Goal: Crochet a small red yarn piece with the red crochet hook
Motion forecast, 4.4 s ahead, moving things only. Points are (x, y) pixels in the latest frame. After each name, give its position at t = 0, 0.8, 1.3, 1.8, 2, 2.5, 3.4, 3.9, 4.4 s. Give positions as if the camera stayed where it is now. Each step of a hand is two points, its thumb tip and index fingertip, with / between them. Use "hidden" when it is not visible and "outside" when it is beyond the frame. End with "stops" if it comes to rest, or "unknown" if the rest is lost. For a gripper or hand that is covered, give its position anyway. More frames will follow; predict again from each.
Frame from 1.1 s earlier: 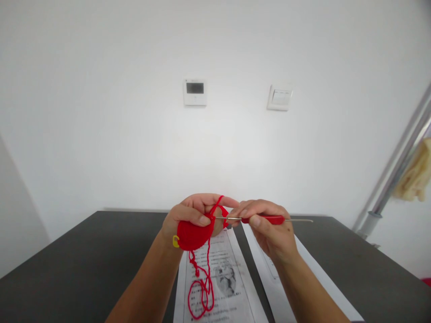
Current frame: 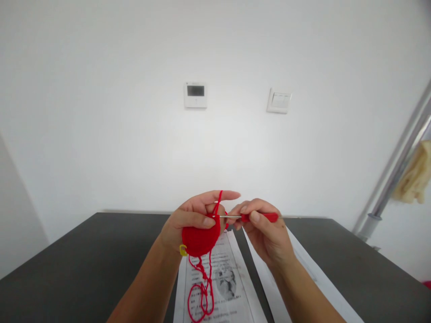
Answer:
red-handled crochet hook: (261, 217) (278, 228) (275, 234) (274, 232) (273, 227) (272, 217) (284, 222) (286, 233) (277, 242)
round red crochet piece with yellow stitch marker: (201, 235) (194, 234) (212, 228) (223, 229) (220, 224) (220, 231) (222, 238) (222, 232) (221, 230)
left hand: (216, 222)/(236, 198) (209, 222)/(234, 205) (226, 217)/(232, 200) (234, 216)/(236, 192) (229, 209)/(231, 190) (229, 213)/(229, 195) (230, 223)/(233, 204) (226, 215)/(229, 200) (224, 214)/(229, 198)
right hand: (250, 213)/(245, 214) (258, 228)/(251, 226) (246, 220)/(241, 218) (241, 222)/(238, 220) (242, 218)/(243, 215) (252, 216)/(251, 213) (259, 223)/(253, 226) (250, 223)/(243, 233) (244, 226)/(235, 235)

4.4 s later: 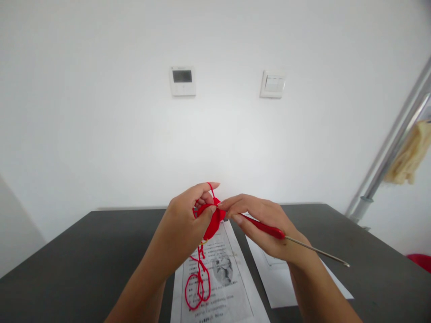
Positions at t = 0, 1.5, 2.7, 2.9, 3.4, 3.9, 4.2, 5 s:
red-handled crochet hook: (268, 230) (281, 220) (250, 230) (239, 224) (264, 211) (269, 209) (266, 199) (261, 210)
round red crochet piece with yellow stitch marker: (212, 221) (210, 228) (217, 211) (213, 208) (211, 209) (211, 211) (209, 213) (204, 211)
left hand: (214, 205)/(220, 188) (222, 214)/(225, 195) (226, 195)/(218, 176) (218, 190)/(213, 172) (214, 195)/(218, 183) (216, 200)/(219, 189) (215, 202)/(218, 191) (222, 205)/(220, 192)
right hand: (234, 216)/(225, 225) (252, 218)/(240, 223) (227, 212)/(219, 206) (222, 204)/(216, 199) (235, 203)/(228, 206) (237, 204)/(233, 209) (239, 196)/(238, 201) (233, 207)/(228, 207)

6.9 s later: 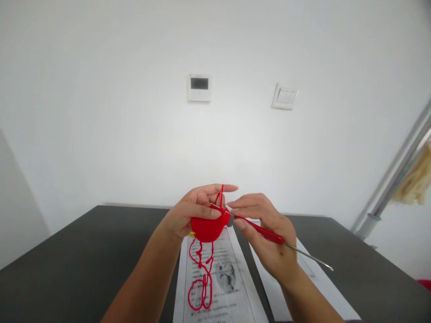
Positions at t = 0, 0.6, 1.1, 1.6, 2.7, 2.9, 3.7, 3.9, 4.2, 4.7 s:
red-handled crochet hook: (267, 233) (282, 224) (278, 235) (284, 220) (297, 235) (287, 236) (257, 234) (263, 226) (282, 218) (278, 231)
round red crochet piece with yellow stitch marker: (208, 224) (203, 219) (222, 224) (226, 222) (228, 217) (233, 221) (229, 214) (224, 212) (222, 212) (225, 224)
left hand: (222, 214)/(233, 189) (218, 212)/(231, 193) (237, 216)/(234, 181) (233, 205)/(230, 187) (228, 205)/(237, 192) (231, 208)/(241, 196) (239, 199)/(228, 176) (228, 196)/(225, 176) (226, 199)/(227, 182) (235, 211)/(237, 192)
right hand: (236, 219)/(230, 217) (259, 219)/(254, 216) (244, 222)/(239, 217) (257, 212)/(254, 210) (256, 217)/(250, 225) (252, 216)/(244, 223) (239, 209)/(233, 206) (240, 208)/(232, 207) (250, 207)/(244, 209) (246, 219)/(237, 215)

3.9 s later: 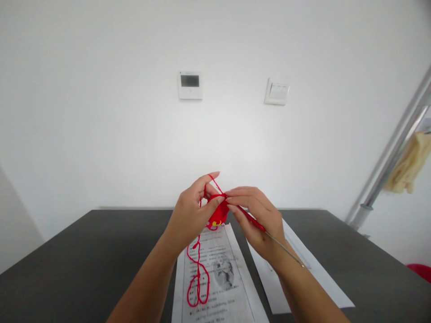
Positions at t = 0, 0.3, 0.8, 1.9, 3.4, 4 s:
red-handled crochet hook: (255, 223) (273, 213) (268, 227) (243, 229) (269, 217) (266, 217)
round red crochet piece with yellow stitch marker: (218, 211) (216, 211) (218, 223) (219, 215) (191, 223) (195, 226)
left hand: (221, 194)/(218, 174) (219, 197)/(220, 181) (227, 209)/(229, 189) (231, 200)/(229, 179) (206, 214)/(228, 192) (211, 218)/(227, 193)
right hand: (233, 206)/(223, 205) (242, 204)/(236, 207) (238, 216)/(228, 213) (227, 209)/(222, 205) (246, 213)/(240, 212) (245, 214)/(237, 212)

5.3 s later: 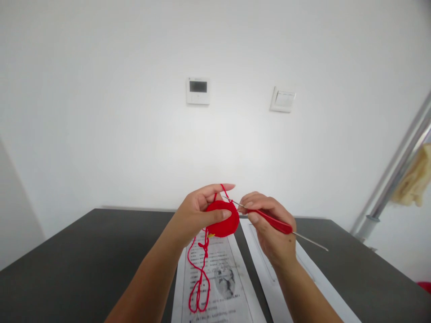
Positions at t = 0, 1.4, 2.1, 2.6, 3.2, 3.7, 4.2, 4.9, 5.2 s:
red-handled crochet hook: (275, 223) (284, 219) (294, 228) (276, 234) (255, 232) (282, 225) (286, 219) (279, 228) (270, 232)
left hand: (236, 212)/(233, 187) (231, 209)/(232, 195) (225, 207)/(231, 194) (230, 207)/(233, 191) (231, 200)/(228, 183) (226, 206)/(229, 195) (230, 214)/(231, 205) (232, 204)/(230, 186) (241, 217)/(234, 184)
right hand: (248, 213)/(248, 209) (264, 214)/(255, 214) (257, 216)/(249, 222) (244, 217)/(239, 213) (236, 209)/(229, 205) (247, 214)/(242, 218) (255, 215)/(252, 217) (246, 214)/(240, 214) (240, 215)/(235, 218)

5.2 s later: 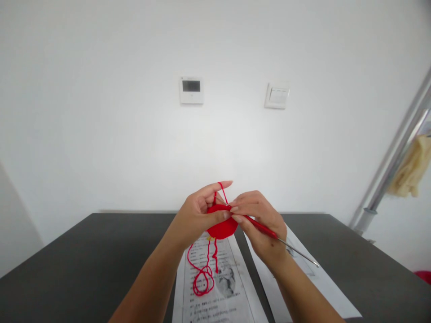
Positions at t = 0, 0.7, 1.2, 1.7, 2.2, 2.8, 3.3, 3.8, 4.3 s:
red-handled crochet hook: (264, 229) (260, 225) (274, 227) (274, 222) (279, 218) (264, 237) (277, 223) (284, 218) (286, 221)
round red crochet piece with yellow stitch marker: (222, 222) (210, 228) (194, 224) (197, 228) (204, 231) (221, 226) stops
left hand: (236, 215)/(230, 182) (224, 218)/(233, 193) (208, 208)/(228, 187) (210, 216)/(230, 195) (218, 223)/(229, 205) (235, 218)/(235, 197) (231, 205)/(228, 188) (227, 210)/(228, 194) (225, 208)/(228, 194)
right hand: (235, 213)/(229, 216) (232, 216)/(227, 215) (248, 220)/(241, 216) (257, 216)/(248, 216) (261, 214)/(250, 218) (235, 219)/(227, 215) (244, 211)/(242, 207) (260, 211)/(253, 214) (257, 211)/(251, 215)

